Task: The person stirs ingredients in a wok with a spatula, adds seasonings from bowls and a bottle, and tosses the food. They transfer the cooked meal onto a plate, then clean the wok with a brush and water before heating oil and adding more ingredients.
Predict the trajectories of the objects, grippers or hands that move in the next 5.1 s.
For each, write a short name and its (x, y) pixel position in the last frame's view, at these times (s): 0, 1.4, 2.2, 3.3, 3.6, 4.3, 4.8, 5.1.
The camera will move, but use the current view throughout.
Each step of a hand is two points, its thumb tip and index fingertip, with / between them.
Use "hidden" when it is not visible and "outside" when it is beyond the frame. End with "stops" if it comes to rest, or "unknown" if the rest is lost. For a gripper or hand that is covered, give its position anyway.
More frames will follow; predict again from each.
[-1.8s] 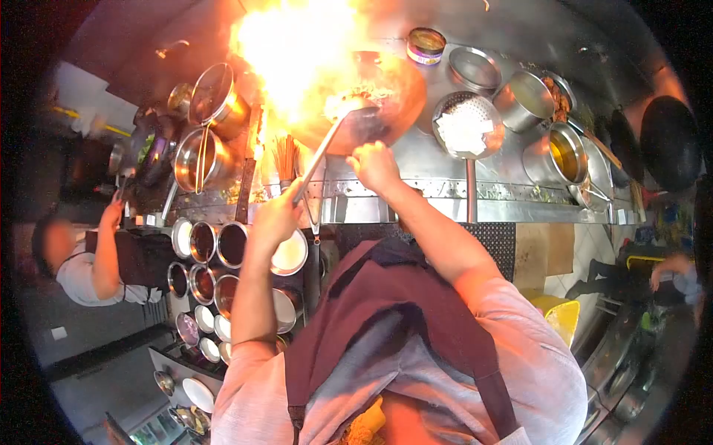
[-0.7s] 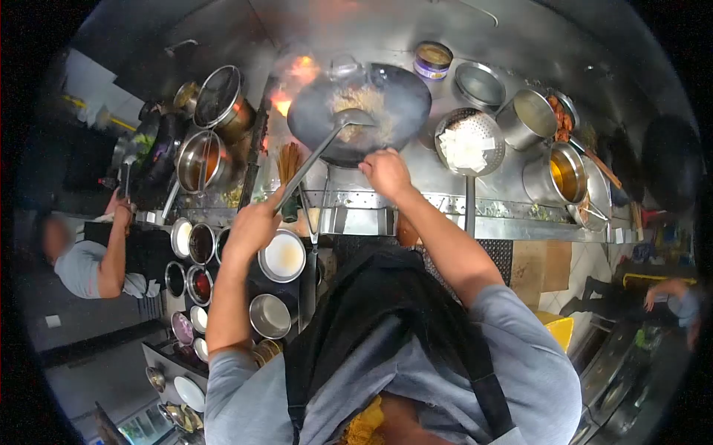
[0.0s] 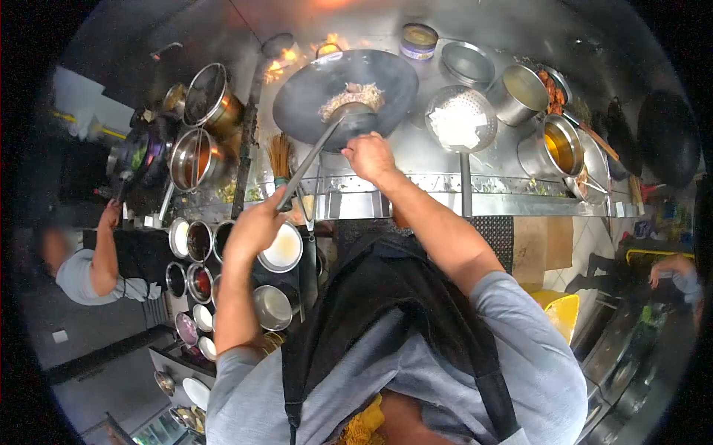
black wok: (345, 98) (345, 102) (349, 124) (343, 93) (346, 99) (343, 102) (343, 96) (342, 93)
long steel ladle with wooden handle: (317, 147) (302, 145) (312, 133) (304, 115) (303, 132) (312, 140) (306, 154) (313, 123)
left hand: (282, 217)/(282, 187) (258, 214)/(260, 183) (292, 209)/(287, 178) (289, 158)/(288, 135) (263, 196)/(267, 165) (290, 199)/(287, 172) (270, 221)/(271, 191) (307, 179)/(299, 158)
right hand: (345, 152)/(352, 153) (344, 157)/(351, 158) (357, 201)/(364, 200) (342, 144)/(348, 144) (346, 150)/(353, 149) (341, 166)/(349, 168) (344, 144)/(351, 145) (345, 144)/(350, 144)

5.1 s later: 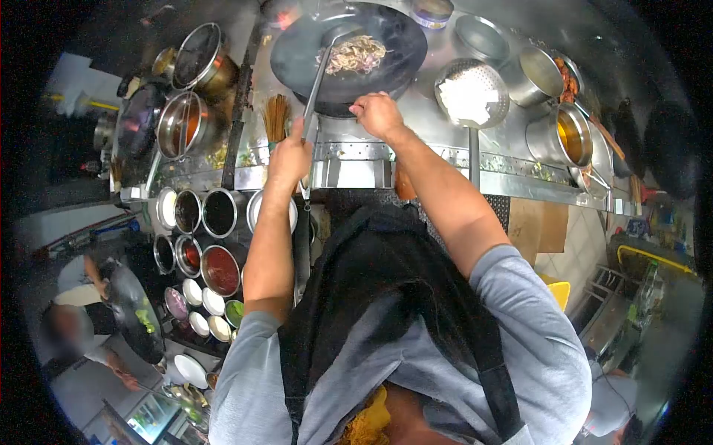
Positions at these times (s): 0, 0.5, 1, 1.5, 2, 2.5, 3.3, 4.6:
long steel ladle with wooden handle: (316, 85) (321, 87) (316, 106) (315, 98) (317, 110) (279, 142) (217, 298) (223, 300)
left hand: (307, 145)/(299, 122) (304, 139)/(302, 114) (289, 174)/(284, 146) (322, 187)/(306, 160) (331, 183)/(316, 157) (357, 239)/(347, 225) (224, 339)/(224, 336) (222, 345)/(223, 340)
right hand: (351, 108)/(356, 109) (353, 107)/(359, 108) (354, 142)/(361, 143) (352, 107)/(359, 108) (352, 107)/(359, 108) (317, 193)/(310, 175) (270, 320)/(261, 306) (269, 323)/(261, 310)

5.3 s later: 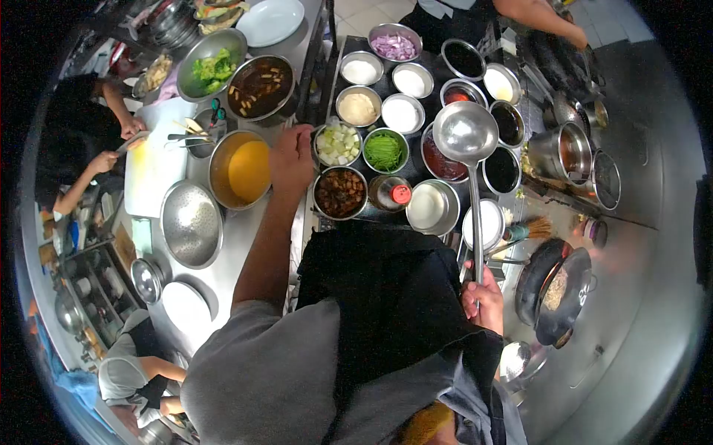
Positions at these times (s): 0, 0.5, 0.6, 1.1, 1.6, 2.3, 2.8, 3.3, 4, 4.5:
long steel ladle with wooden handle: (476, 206) (469, 208) (470, 208) (471, 198) (457, 182) (476, 205) (464, 189) (450, 192) (450, 199) (490, 235)
small metal seasoning spoon: (315, 129) (354, 72) (359, 72) (357, 71) (404, 76) (411, 85) (396, 76) (355, 111) (357, 108) hidden
left hand: (306, 130)/(305, 127) (348, 72)/(346, 70) (350, 71)/(348, 70) (331, 69)/(335, 68) (386, 74)/(387, 72) (391, 75)/(395, 75) (367, 69)/(374, 70) (344, 112)/(345, 108) (322, 105)/(329, 105) (359, 143)/(369, 125)
right hand: (470, 285)/(467, 264) (466, 284)/(464, 264) (466, 285)/(464, 264) (472, 269)/(467, 251) (462, 245)/(456, 228) (473, 281)/(468, 262) (466, 259)/(460, 242) (460, 259)/(451, 242) (454, 257)/(448, 242) (486, 293)/(479, 271)

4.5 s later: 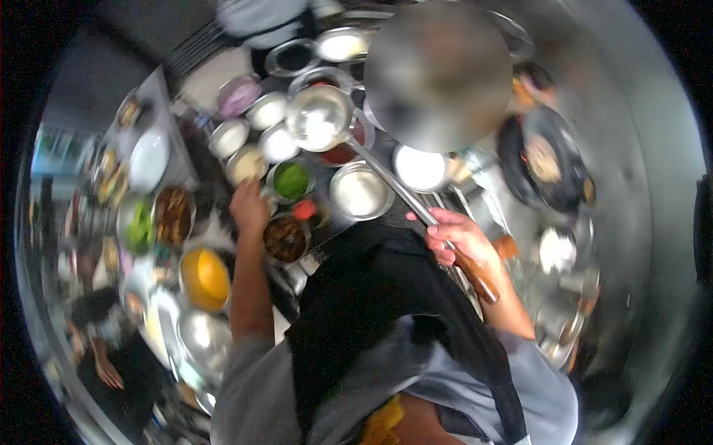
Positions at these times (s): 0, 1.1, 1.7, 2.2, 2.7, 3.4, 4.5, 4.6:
long steel ladle with wooden handle: (392, 180) (559, 241) (569, 202) (569, 196) (567, 201) (572, 218) (448, 152) (448, 151)
bottle with red cap: (309, 214) (504, 164) (560, 139) (540, 119) (537, 123) (442, 233) (320, 223) (320, 223)
left hand: (262, 195)/(257, 177) (507, 182)/(501, 138) (553, 148)/(560, 133) (535, 127)/(543, 115) (530, 134)/(536, 117) (453, 234)/(422, 215) (312, 145)/(312, 124) (327, 133)/(327, 114)
right hand: (431, 231)/(412, 216) (559, 236)/(560, 226) (557, 226)/(559, 218) (558, 219)/(562, 211) (558, 223)/(562, 214) (562, 249)/(563, 233) (461, 197)/(456, 176) (460, 195)/(456, 174)

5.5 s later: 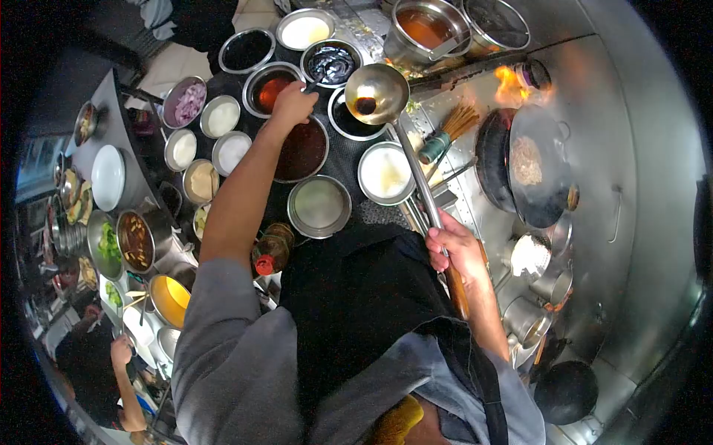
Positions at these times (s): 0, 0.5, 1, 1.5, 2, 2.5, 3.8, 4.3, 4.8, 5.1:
long steel ladle with wooden handle: (417, 169) (410, 129) (404, 137) (558, 227) (538, 217) (381, 238) (219, 137) (218, 134) (410, 170) (521, 188)
small metal sauce spoon: (313, 86) (319, 71) (326, 64) (330, 78) (330, 78) (330, 78) (330, 78) hidden hidden hidden
left hand: (317, 97)/(305, 89) (302, 74)/(305, 71) (313, 71)/(311, 62) (364, 129)/(372, 110) (426, 265)/(428, 258) (352, 306)/(358, 265) (231, 167)/(231, 166) (231, 165)/(230, 166) (347, 232)/(351, 187) (484, 214)/(489, 187)
right hand: (431, 231)/(425, 207) (417, 171)/(410, 154) (423, 177)/(409, 161) (538, 264)/(545, 244) (521, 236)/(525, 227) (408, 273)/(407, 240) (414, 266)/(414, 252) (419, 265)/(420, 251) (431, 272)/(432, 263) (459, 286)/(462, 277)

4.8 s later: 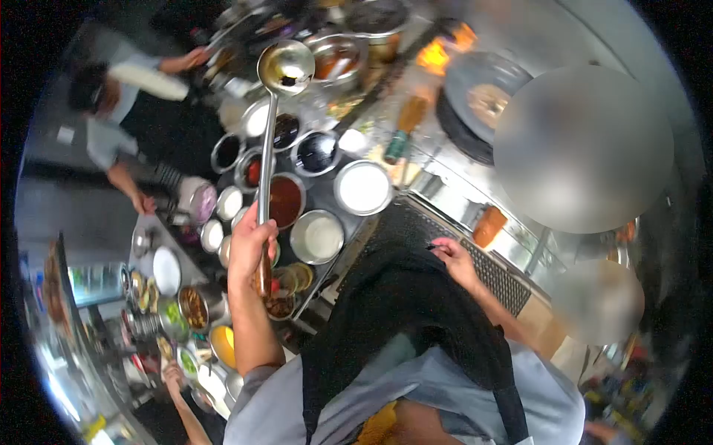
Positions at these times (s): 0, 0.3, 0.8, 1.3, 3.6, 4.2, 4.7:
long steel ladle with wooden handle: (267, 161) (429, 120) (464, 139) hidden hidden (484, 132) (484, 132)
handful of sliced green vegetables: hidden hidden hidden (264, 251) (259, 252) (513, 113) (524, 122)
left hand: (274, 223)/(274, 196) (421, 165)/(417, 141) (455, 161)/(455, 154) (262, 256)/(263, 255) (243, 248)/(244, 249) (508, 105)/(500, 94) (523, 94)/(522, 84)
right hand: (435, 252)/(433, 244) (472, 254)/(472, 244) (473, 260)/(471, 250) (440, 266)/(433, 256) (478, 274)/(475, 263) (541, 266)/(540, 260) (527, 230)/(526, 221)

